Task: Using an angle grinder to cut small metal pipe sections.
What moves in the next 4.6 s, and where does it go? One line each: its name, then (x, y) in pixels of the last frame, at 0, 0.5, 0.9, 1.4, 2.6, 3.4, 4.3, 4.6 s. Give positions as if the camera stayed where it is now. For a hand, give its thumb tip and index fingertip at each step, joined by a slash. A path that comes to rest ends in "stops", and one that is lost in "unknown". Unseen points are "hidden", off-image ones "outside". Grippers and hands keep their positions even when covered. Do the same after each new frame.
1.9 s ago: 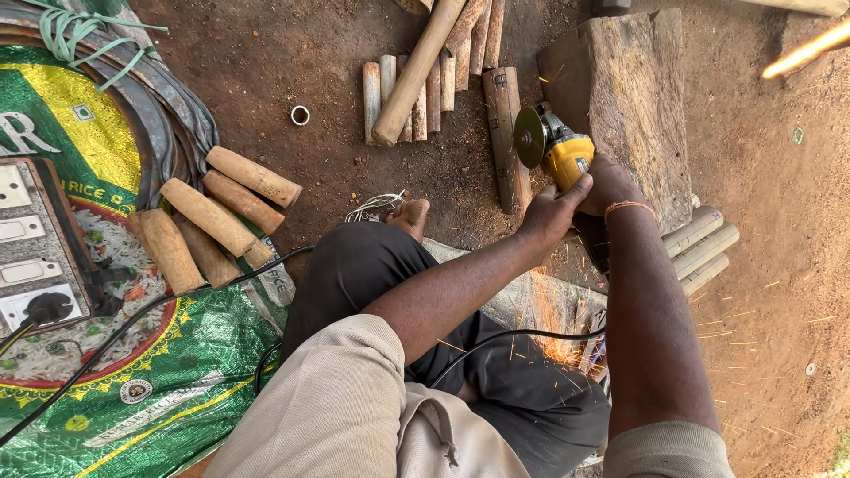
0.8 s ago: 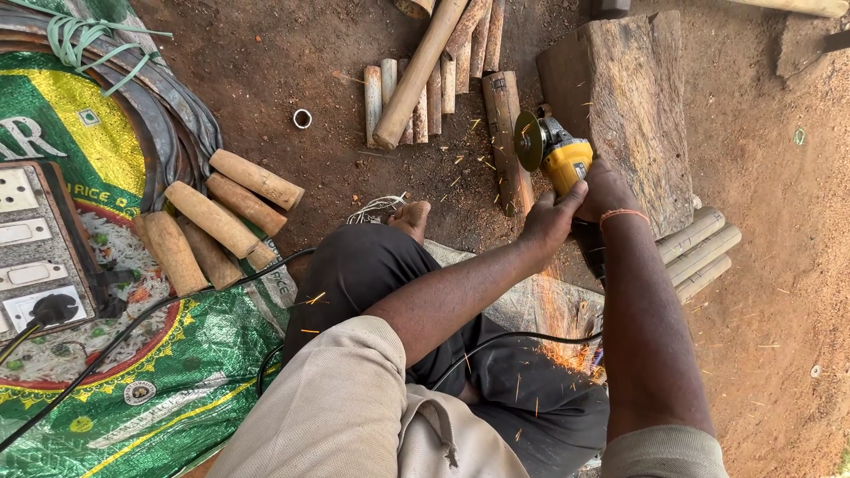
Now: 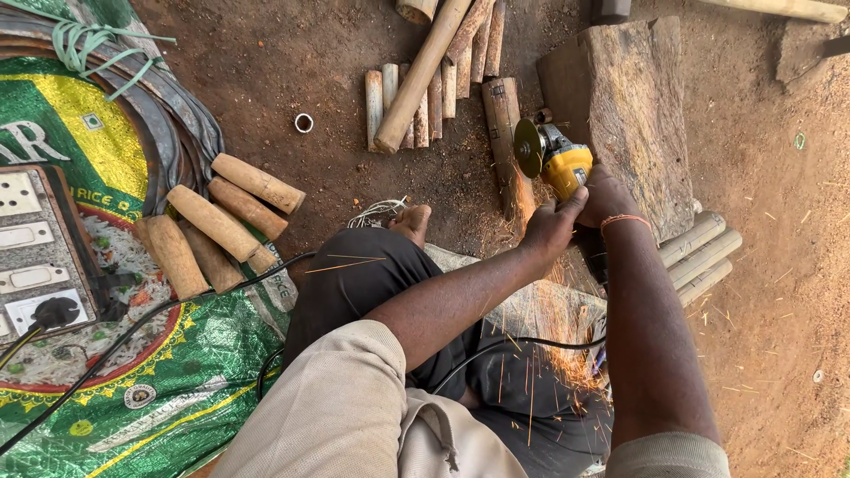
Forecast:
yellow angle grinder: (564, 166) (564, 166) (565, 166) (560, 169) (563, 167) (563, 173) (581, 175) (607, 181)
left hand: (581, 190)/(574, 203) (580, 192)/(574, 202) (581, 191)/(575, 201) (577, 194)/(576, 205) (588, 193)/(579, 203) (578, 192)/(579, 207) (593, 205)/(587, 214) (628, 223)/(608, 217)
right hand: (566, 210)/(593, 178) (568, 211)/(594, 183) (568, 210)/(594, 184) (560, 206)/(586, 186) (561, 211)/(586, 189) (570, 214)/(593, 187) (584, 210)/(603, 194) (586, 221)/(628, 200)

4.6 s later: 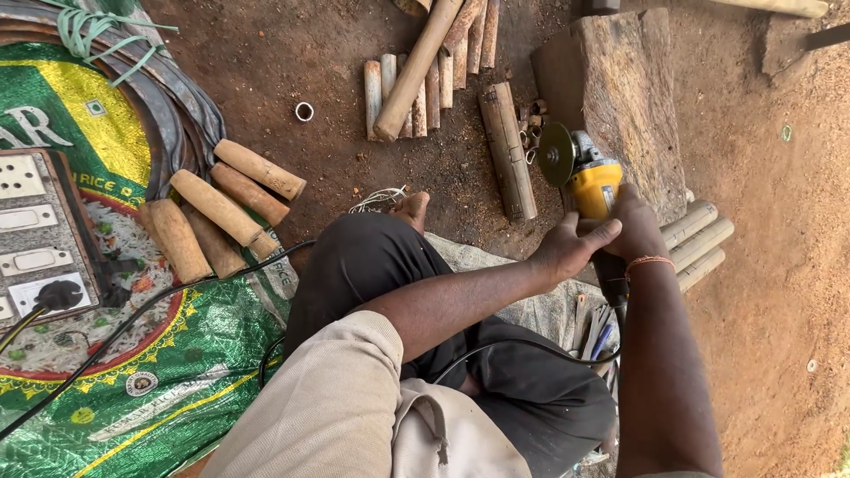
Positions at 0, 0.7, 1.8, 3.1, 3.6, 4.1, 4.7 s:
yellow angle grinder: (595, 186) (628, 178) (568, 170) (559, 172) stops
thick brown metal pipe with markings: (507, 151) (493, 141) (499, 148) stops
left hand: (616, 227)/(597, 222) (526, 224)/(555, 206) (532, 250)/(529, 244) (582, 198)/(563, 197) stops
right hand: (577, 226)/(616, 205) (599, 219)/(643, 196) (557, 219)/(594, 191) (562, 223)/(589, 187) stops

